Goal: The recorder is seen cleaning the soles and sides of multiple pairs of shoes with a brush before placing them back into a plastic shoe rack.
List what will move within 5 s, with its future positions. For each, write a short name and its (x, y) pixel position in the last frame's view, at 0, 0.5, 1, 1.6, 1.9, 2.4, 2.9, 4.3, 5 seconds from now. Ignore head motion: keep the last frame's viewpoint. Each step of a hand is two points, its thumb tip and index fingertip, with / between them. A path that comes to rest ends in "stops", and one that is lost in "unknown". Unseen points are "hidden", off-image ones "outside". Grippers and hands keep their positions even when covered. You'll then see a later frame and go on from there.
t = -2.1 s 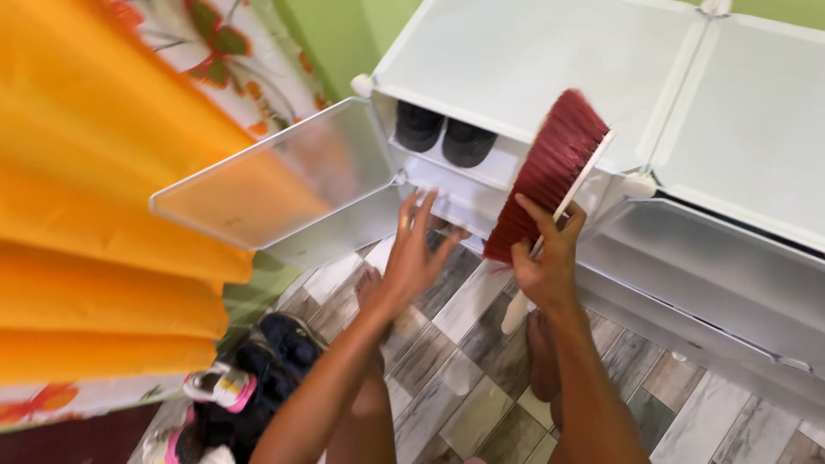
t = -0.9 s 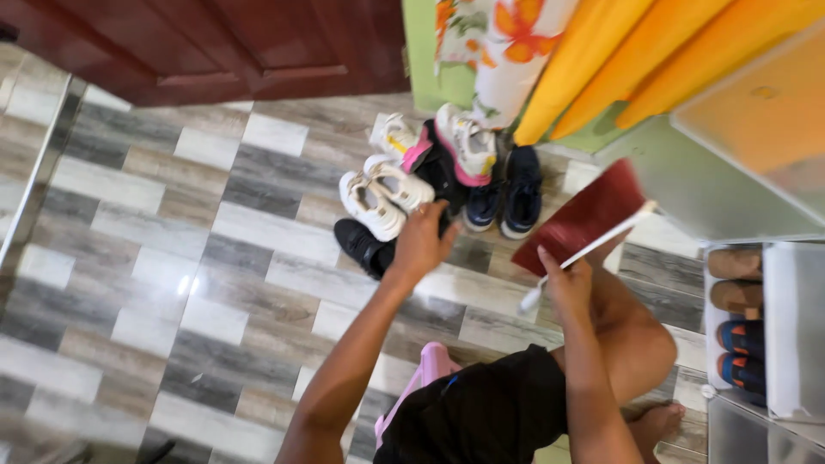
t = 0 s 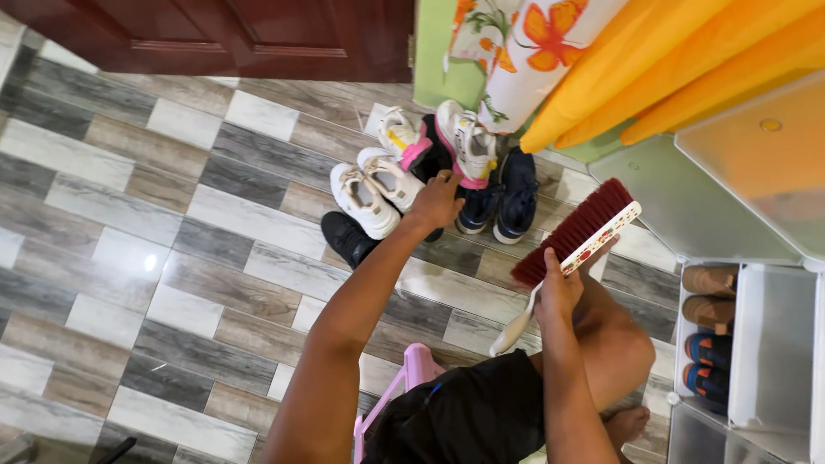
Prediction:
red-bristled hand brush with white handle: (576, 242) (553, 227) (546, 218) (552, 210) (597, 214) outside (767, 437) outside (687, 389)
cream sneaker with pink sole: (467, 143) (460, 136) (465, 142) (461, 142) (502, 177) (789, 225) (646, 368) (750, 385) (723, 335)
cream sneaker with pink sole: (401, 135) (401, 135) (411, 136) (417, 138) (458, 176) (732, 170) (642, 323) (633, 350) hidden
left hand: (463, 203)/(459, 175) (477, 178)/(470, 154) (418, 157)/(409, 131) (459, 171)/(458, 154) (488, 210)/(490, 177) (748, 246)/(708, 209) (614, 376)/(628, 348) (733, 339)/(734, 354) (712, 355)/(718, 346)
right hand: (550, 249)/(551, 248) (531, 246)/(535, 247) (522, 238)/(524, 247) (527, 229)/(527, 236) (567, 226)/(565, 222) outside (739, 433)/(730, 425) (746, 450)/(756, 447) (681, 417)/(721, 423)

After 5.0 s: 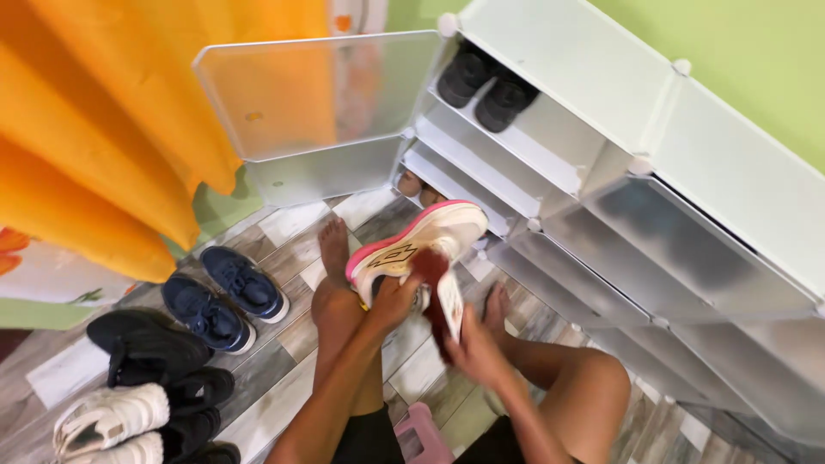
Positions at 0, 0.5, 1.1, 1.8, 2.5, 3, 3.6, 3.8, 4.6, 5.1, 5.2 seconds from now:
red-bristled hand brush with white handle: (440, 299) (451, 312) (507, 282) (441, 302) (455, 285) (531, 265) (508, 281) (462, 318) (489, 311) (518, 313) (462, 297)
cream sneaker with pink sole: (415, 249) (419, 259) (451, 246) (435, 232) (425, 248) (439, 249) (451, 263) (456, 254) (441, 255) (442, 269) (427, 261)
left hand: (420, 272)/(423, 254) (422, 296)/(437, 270) (412, 259)/(426, 250) (392, 248)/(412, 239) (399, 262)/(411, 249) (410, 273)/(419, 265) (441, 296)/(448, 290) (436, 293)/(445, 284) (443, 297)/(452, 281) (454, 304)/(465, 289) (451, 302)/(459, 287)
right hand: (455, 319)/(470, 297) (442, 331)/(460, 296) (489, 295)/(516, 277) (447, 331)/(456, 307) (448, 299)/(472, 270) (508, 272)/(532, 253) (500, 296)/(525, 277) (471, 330)/(486, 293) (482, 328)/(498, 308) (507, 311)/(539, 288) (474, 320)/(505, 277)

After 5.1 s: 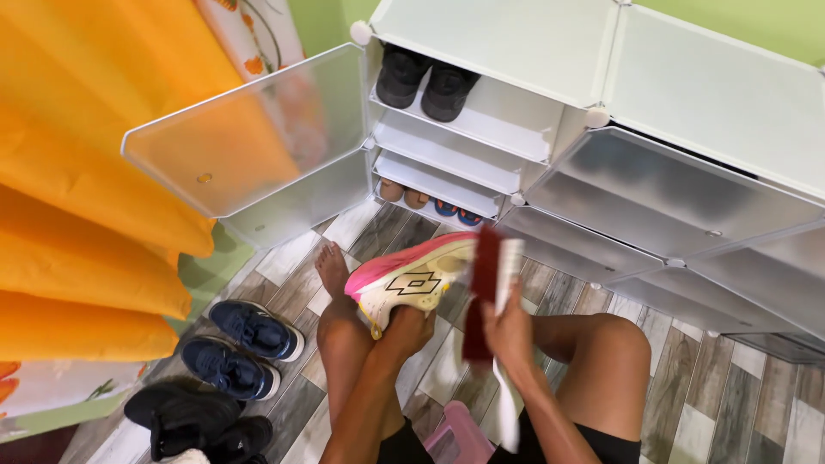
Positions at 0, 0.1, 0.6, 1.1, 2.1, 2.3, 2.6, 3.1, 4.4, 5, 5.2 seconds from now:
red-bristled hand brush with white handle: (492, 299) (431, 301) (418, 294) (461, 258) (422, 259) (489, 248) (416, 308) (435, 285) (468, 277) (443, 260) (433, 275)
cream sneaker with pink sole: (410, 276) (395, 271) (396, 275) (391, 277) (392, 263) (396, 267) (382, 266) (388, 264) (390, 258) (388, 289) (384, 284)
left hand: (432, 306)/(438, 289) (430, 304)/(434, 288) (430, 297)/(427, 280) (409, 295)/(421, 274) (419, 295)/(423, 290) (403, 291)/(414, 271) (410, 293)/(415, 271) (332, 271)/(381, 257) (353, 261)/(372, 253) (364, 275)/(379, 268) (361, 281)/(376, 273)
right hand: (481, 301)/(505, 268) (451, 320)/(466, 269) (449, 323)/(431, 275) (479, 287)/(478, 233) (453, 283)/(440, 227) (511, 269)/(511, 224) (448, 313)/(442, 262) (452, 302)/(445, 259) (460, 290)/(468, 271) (457, 274)/(457, 243) (447, 291)/(458, 247)

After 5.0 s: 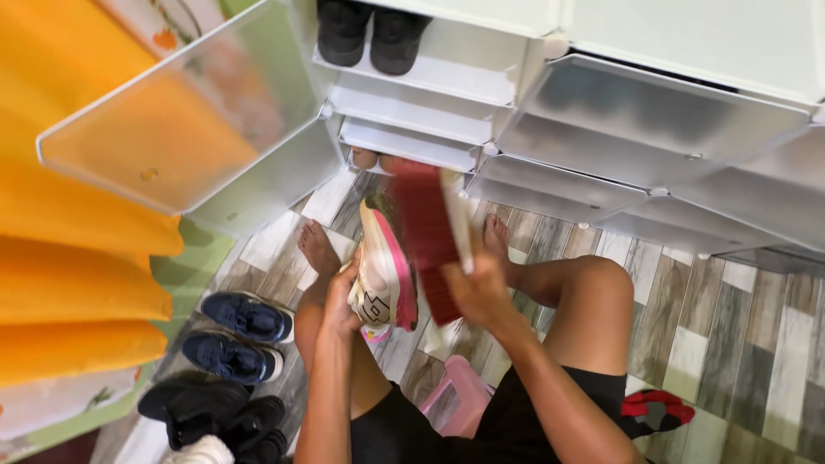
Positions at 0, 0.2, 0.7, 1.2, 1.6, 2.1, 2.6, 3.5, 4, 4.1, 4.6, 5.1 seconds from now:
red-bristled hand brush with white handle: (431, 238) (426, 251) (427, 227) (462, 206) (437, 282) (502, 238) (445, 264) (469, 257) (442, 276) (414, 276) (373, 274) (366, 251)
cream sneaker with pink sole: (384, 268) (379, 263) (385, 280) (386, 263) (381, 251) (395, 248) (366, 245) (368, 243) (371, 259) (356, 259) (348, 257) (357, 236)
left hand: (357, 257)/(373, 247) (355, 262)/(371, 252) (363, 260)/(379, 252) (356, 250)/(376, 245) (343, 246)/(366, 237) (384, 253)/(384, 253) (356, 253)/(346, 244) (383, 264)/(377, 253) (400, 276)/(401, 256) (392, 283)/(398, 266) (396, 272)/(394, 255) (387, 275)/(388, 271)
right hand: (447, 252)/(445, 219) (443, 266)/(450, 219) (451, 245)/(444, 192) (463, 223)/(490, 180) (437, 275)/(439, 243) (500, 245)/(537, 205) (464, 282)/(450, 247) (475, 259)/(500, 226) (450, 282)/(459, 242) (436, 294)/(440, 246) (410, 301)/(402, 254) (408, 267)/(393, 228)

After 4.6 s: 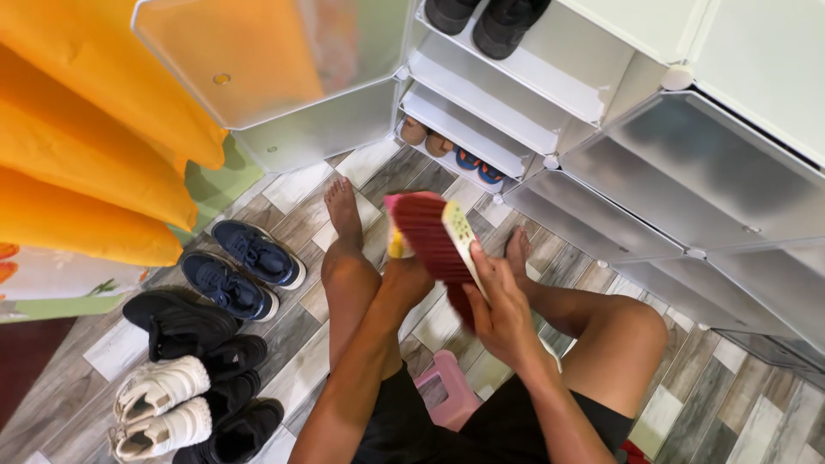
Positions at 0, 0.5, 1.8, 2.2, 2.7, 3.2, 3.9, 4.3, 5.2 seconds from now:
red-bristled hand brush with white handle: (440, 249) (442, 225) (504, 237) (426, 248) (431, 259) (535, 235) (488, 283) (488, 299) (430, 278)
cream sneaker with pink sole: (401, 227) (410, 209) (394, 207) (448, 190) (448, 193) (449, 208) (464, 226) (505, 192) (394, 207)
left hand: (443, 256)/(446, 239) (429, 256)/(430, 252) (413, 246)/(416, 231) (368, 207)/(417, 199) (367, 206)/(418, 202) (362, 197)/(424, 196) (420, 212)/(440, 227) (454, 247)/(459, 244) (392, 207)/(409, 219)
right hand: (467, 286)/(479, 238) (477, 253)/(483, 210) (515, 269)/(510, 225) (443, 293)/(440, 248) (464, 277)/(465, 268) (524, 242)/(517, 232) (458, 288)/(478, 254) (492, 262)/(495, 244) (446, 292)/(453, 250)

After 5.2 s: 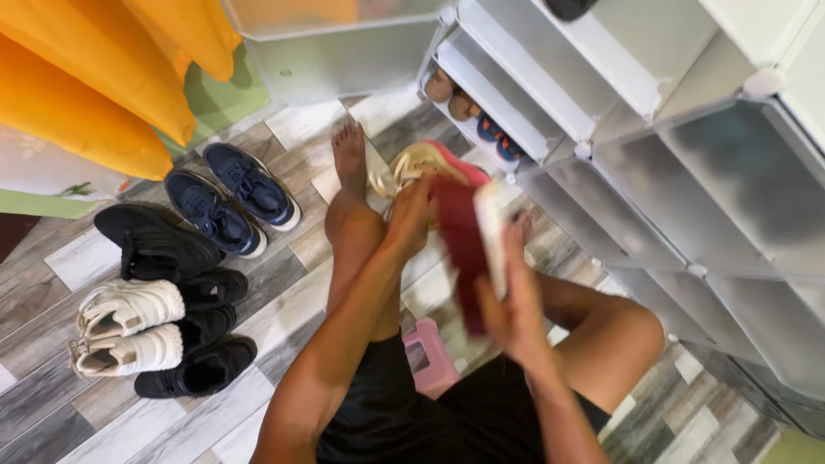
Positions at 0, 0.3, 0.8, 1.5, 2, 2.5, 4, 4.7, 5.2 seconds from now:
red-bristled hand brush with white handle: (473, 251) (432, 211) (461, 210) (522, 264) (518, 267) (549, 256) (746, 177) (755, 167) (741, 167)
cream sneaker with pink sole: (428, 173) (431, 174) (422, 216) (467, 228) (472, 213) (489, 197) (601, 111) (678, 97) (677, 100)
left hand: (426, 172)/(440, 189) (421, 170)/(439, 174) (420, 184)/(439, 186) (448, 198)/(462, 205) (459, 227)/(449, 242) (468, 253)/(460, 248) (568, 170)/(565, 154) (670, 134)/(664, 56) (691, 125)/(672, 55)
right hand: (482, 270)/(512, 228) (444, 263)/(454, 231) (463, 247)/(500, 220) (529, 258)/(564, 236) (518, 266)/(539, 249) (546, 250)/(579, 231) (715, 188)/(745, 185) (723, 186)/(761, 178) (709, 185)/(751, 178)

